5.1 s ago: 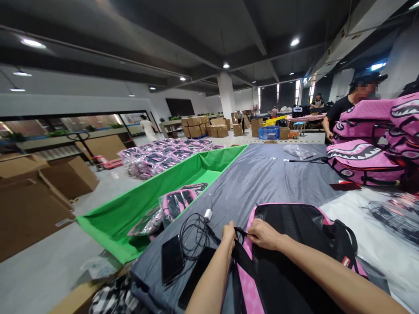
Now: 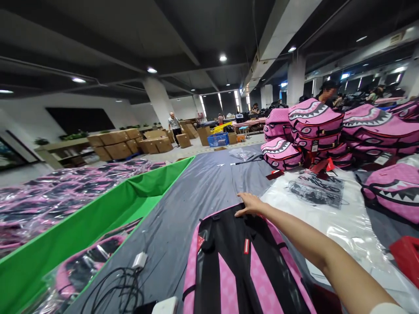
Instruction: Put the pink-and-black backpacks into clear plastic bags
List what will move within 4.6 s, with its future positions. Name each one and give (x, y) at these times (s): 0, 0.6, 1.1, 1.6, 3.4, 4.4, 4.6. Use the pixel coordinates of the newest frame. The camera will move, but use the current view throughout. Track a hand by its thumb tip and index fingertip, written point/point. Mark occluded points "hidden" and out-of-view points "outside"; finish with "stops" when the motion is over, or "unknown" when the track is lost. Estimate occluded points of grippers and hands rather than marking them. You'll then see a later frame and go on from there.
pink-and-black backpack: (241, 270) (240, 250) (235, 248) (243, 289) (234, 255) (242, 229) (239, 244)
right hand: (234, 217)/(235, 200) (237, 221)/(238, 209) (239, 226)/(239, 213) (251, 252)/(247, 238) unknown

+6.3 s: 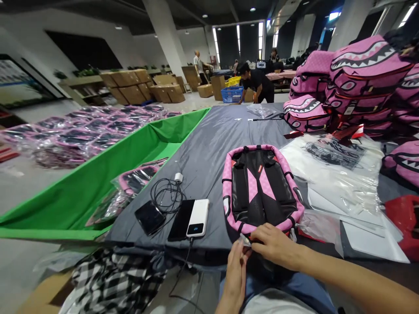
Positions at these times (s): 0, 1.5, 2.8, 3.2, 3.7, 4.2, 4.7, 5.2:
left hand: (241, 241)/(244, 240) (248, 234)/(244, 235) (248, 228)/(248, 234) (245, 230)/(246, 234) (278, 230)/(276, 213) (289, 238)/(282, 227) (294, 235)/(280, 230) (292, 239)/(279, 235)

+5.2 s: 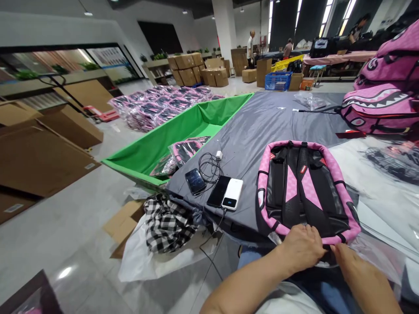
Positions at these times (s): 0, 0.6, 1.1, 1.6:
pink-and-black backpack: (304, 192) (304, 195) (294, 189) (304, 192)
left hand: (328, 249)/(312, 239) (326, 250)/(312, 242) (339, 259)/(324, 227) (300, 231)/(303, 226)
right hand: (336, 252)/(336, 258) (336, 271)/(329, 260) unknown

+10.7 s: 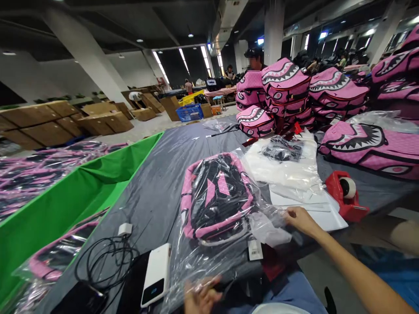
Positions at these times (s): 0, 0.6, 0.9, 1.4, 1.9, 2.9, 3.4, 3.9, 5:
clear plastic bag: (219, 222) (216, 220) (217, 220) (217, 220) (219, 218) (224, 215) (228, 204) (229, 199) (232, 213)
left hand: (191, 278)/(206, 281) (256, 237)/(253, 239) (258, 244)/(254, 239) (266, 241)/(261, 244) (275, 244)/(280, 238) (269, 254)/(286, 247) (255, 194)/(257, 190) (253, 187)/(254, 180) (190, 274)/(182, 271)
right hand: (280, 214)/(289, 223) (278, 226)/(269, 218) (273, 243)/(267, 245) (277, 246)/(279, 252) (287, 247)/(281, 242) (276, 227)/(271, 214) (281, 193)/(271, 192) (288, 219)/(283, 209) (297, 236)/(301, 233)

